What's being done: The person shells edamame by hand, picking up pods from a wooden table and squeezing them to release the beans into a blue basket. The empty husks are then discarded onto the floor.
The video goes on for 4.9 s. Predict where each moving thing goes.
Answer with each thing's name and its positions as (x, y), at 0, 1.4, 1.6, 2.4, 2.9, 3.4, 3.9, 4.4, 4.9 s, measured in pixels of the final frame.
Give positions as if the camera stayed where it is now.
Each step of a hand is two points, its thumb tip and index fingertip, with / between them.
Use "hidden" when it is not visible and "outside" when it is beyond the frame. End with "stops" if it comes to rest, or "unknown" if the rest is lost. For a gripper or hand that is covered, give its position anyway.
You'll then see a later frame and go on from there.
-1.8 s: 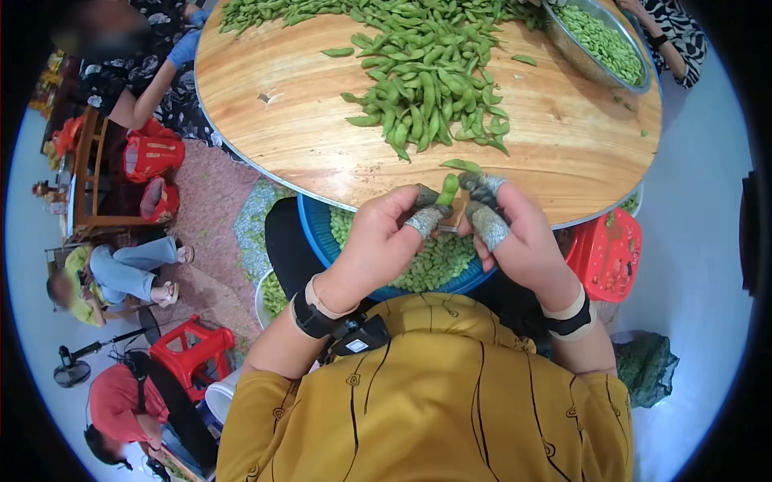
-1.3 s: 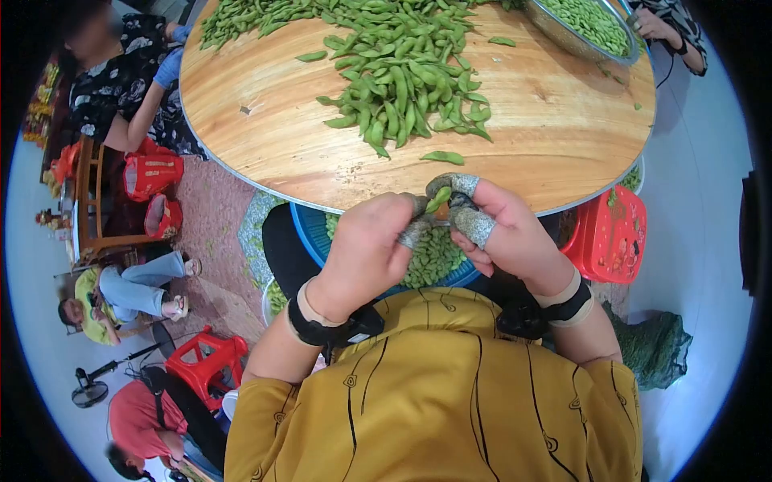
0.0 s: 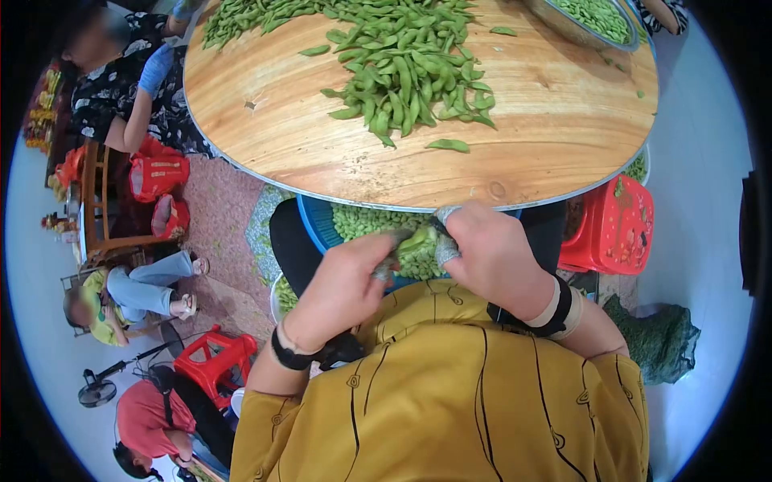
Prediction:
green edamame pod: (449, 145) (447, 213) (427, 192) (427, 218) (435, 231) hidden hidden hidden hidden
left hand: (373, 264)/(402, 243) (430, 238)/(436, 225) (413, 214)/(426, 194) (402, 209)/(416, 212) (427, 233)/(428, 243) (265, 245)/(259, 224) (417, 196)/(437, 182) (239, 236)/(231, 218) (435, 214)/(451, 232)
right hand: (448, 252)/(452, 228) (462, 213)/(451, 187) (460, 222)/(436, 182) (458, 237)/(439, 211) (446, 248)/(453, 229) (503, 132)/(505, 113) (481, 173)/(476, 151) (497, 135)/(497, 118) (470, 215)/(464, 181)

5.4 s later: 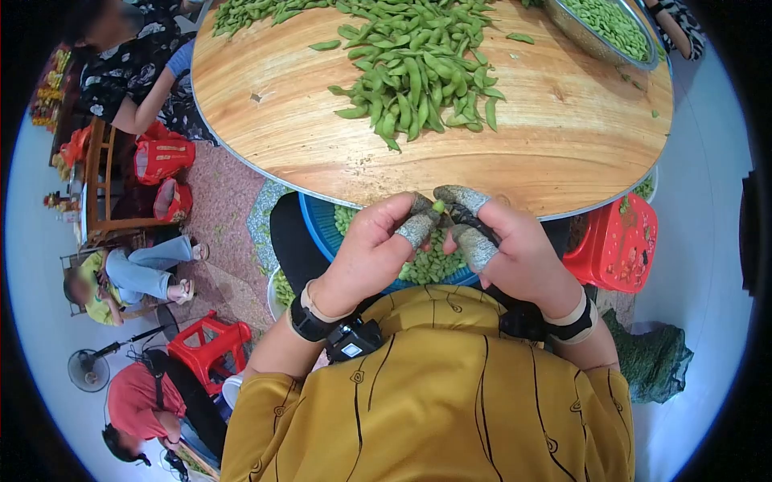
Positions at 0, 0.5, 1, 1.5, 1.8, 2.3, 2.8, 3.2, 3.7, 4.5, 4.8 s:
green edamame pod: (438, 207) (436, 214) (432, 238) hidden hidden hidden hidden hidden hidden hidden hidden
green edamame pod: hidden hidden hidden hidden hidden (429, 189) (423, 193) (432, 198) (433, 204) (442, 217) (429, 219)
left hand: (425, 227)/(439, 220) (420, 224)/(432, 217) (416, 232)/(425, 239) (331, 245)/(324, 245) (254, 244)/(244, 234) (433, 210)/(444, 197) (423, 216)/(439, 211) (417, 227)/(423, 232) (398, 238)/(419, 218) (428, 236)/(435, 239) (415, 232)/(413, 225)
right hand: (469, 244)/(442, 205) (461, 240)/(432, 213) (444, 257)/(444, 236) (452, 188)/(459, 170) (479, 127)/(488, 106) (457, 220)/(453, 193) (450, 230)/(444, 203) (459, 233)/(435, 194) (469, 226)/(442, 193) (459, 230)/(435, 223) (460, 242)/(433, 231)

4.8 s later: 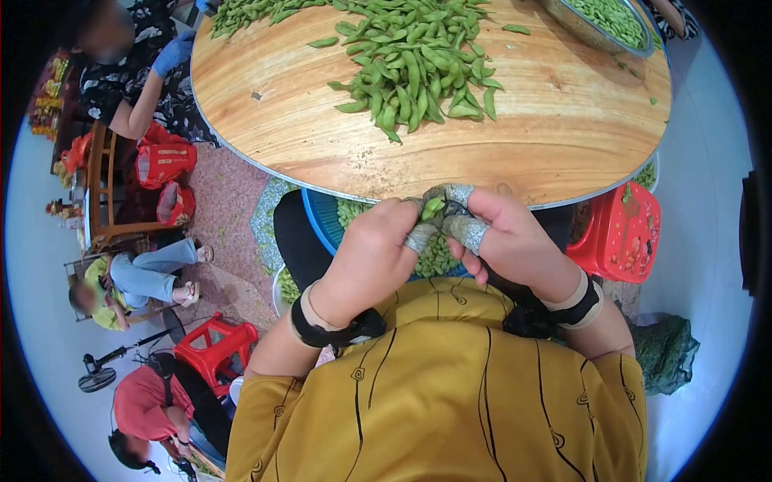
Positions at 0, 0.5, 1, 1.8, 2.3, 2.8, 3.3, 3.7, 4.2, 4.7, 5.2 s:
green edamame pod: (432, 208) (440, 224) (426, 224) (301, 233) hidden hidden hidden hidden hidden hidden hidden
long green edamame pod: (490, 104) (490, 104) (490, 104) (490, 104) (489, 115) (487, 127) (492, 156) (468, 168) (460, 233) (442, 192) (450, 206)
left hand: (418, 223)/(416, 216) (409, 240)/(424, 232) (410, 243)/(414, 232) (298, 249)/(308, 250) (353, 232)/(354, 221) (389, 213)/(385, 198) (393, 215)/(393, 194) (258, 261)/(255, 241) (434, 244)/(444, 225) (425, 223)/(437, 212) (427, 232)/(438, 219)
right hand: (464, 231)/(435, 220) (462, 235)/(457, 223) (453, 248)/(461, 233) (466, 237)/(462, 221) (488, 105)/(505, 95) (501, 143)/(519, 133) (505, 165)/(502, 155) (490, 177)/(485, 173) (480, 224)/(482, 221) (479, 234)/(452, 202) (478, 226)/(445, 204)

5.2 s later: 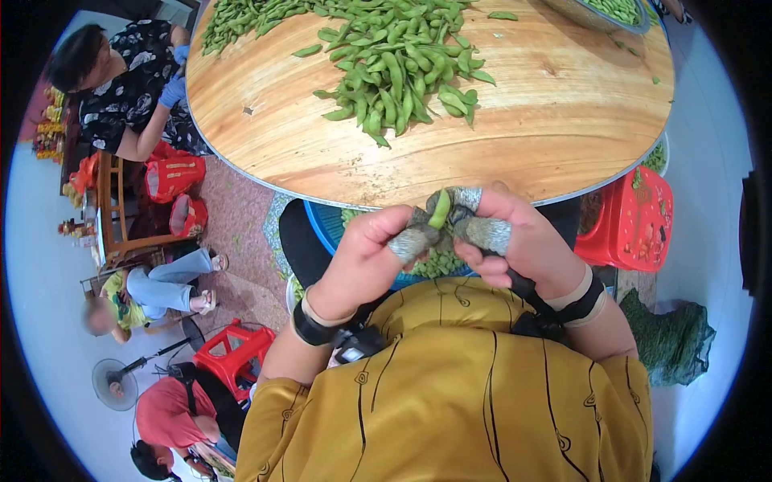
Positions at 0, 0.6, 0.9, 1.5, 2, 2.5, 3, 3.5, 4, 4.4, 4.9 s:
long green edamame pod: (440, 210) (430, 214) (433, 218) (438, 257) (436, 262) (434, 259) (419, 245) (423, 266) hidden hidden hidden
yellowish-green edamame pod: hidden hidden hidden hidden hidden hidden hidden hidden (445, 101) (435, 175) (441, 186)
left hand: (418, 238)/(428, 225) (408, 236)/(410, 226) (422, 232)/(432, 250) (421, 280)/(430, 271) (420, 283)/(425, 281) (410, 278)/(419, 266) (405, 263)/(405, 257) (414, 287)/(417, 292) (287, 237)/(279, 229) (426, 202)/(446, 196) (419, 217)/(433, 194)
right hand: (468, 231)/(433, 209) (464, 246)/(436, 235) (466, 248)/(442, 237) (463, 261)/(462, 250) (454, 266)/(452, 259) (457, 260)/(468, 245) (459, 260)/(464, 248) (447, 270)/(449, 252) (465, 112)/(470, 94) (458, 209)/(459, 174) (466, 214)/(444, 181)

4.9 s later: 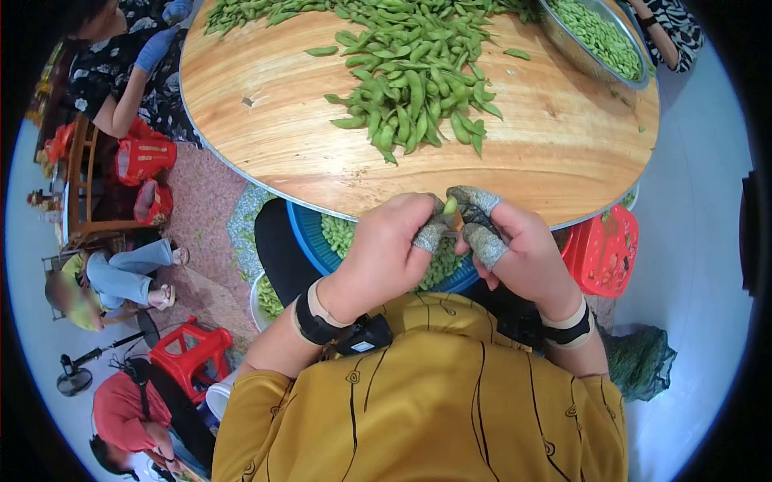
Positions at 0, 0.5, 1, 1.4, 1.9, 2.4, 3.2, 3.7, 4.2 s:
yellowish-green edamame pod: (450, 208) (434, 231) (417, 256) hidden hidden hidden hidden hidden hidden
small green edamame pod: (472, 124) (472, 124) (472, 124) (472, 125) (446, 193) (431, 217) (431, 205) (429, 243) (426, 241)
left hand: (424, 236)/(440, 215) (422, 250)/(429, 238) (403, 261)/(412, 262) (248, 258)/(242, 254) (404, 213)/(409, 183) (411, 211)/(430, 232) (402, 233)/(423, 218) (404, 231)/(428, 241) (399, 242)/(425, 256)
right hand: (472, 238)/(453, 204) (456, 248)/(431, 235) (436, 279)/(432, 261) (489, 143)/(499, 132) (470, 206)/(470, 182) (461, 220)/(455, 192) (451, 246)/(431, 211) (453, 261)/(438, 236) (430, 251)/(422, 240)

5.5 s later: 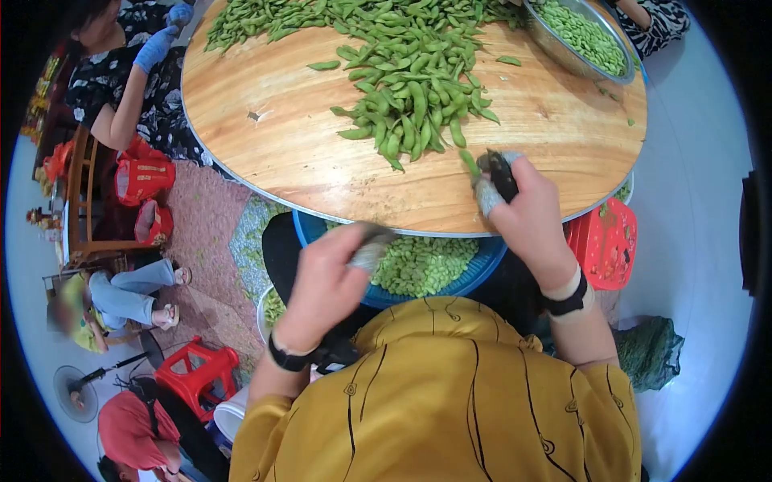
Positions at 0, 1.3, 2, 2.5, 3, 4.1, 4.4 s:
green edamame pod: (469, 163) (438, 246) (445, 252) (421, 273) (324, 251) hidden hidden
green edamame pod: (457, 131) (457, 131) (457, 131) (457, 131) (457, 131) (419, 232) (408, 199)
left hand: (374, 249)/(381, 234) (441, 264)/(440, 256) (425, 273)/(439, 272) (416, 288)/(421, 280) (324, 265)/(321, 266) (403, 253)/(421, 243) (395, 231)/(409, 227)
right hand: (484, 186)/(493, 169) (470, 269)/(438, 245) (458, 267)/(461, 248) (442, 276)/(449, 261) (449, 275)/(450, 257) (432, 226)/(423, 194) (450, 230)/(435, 199)

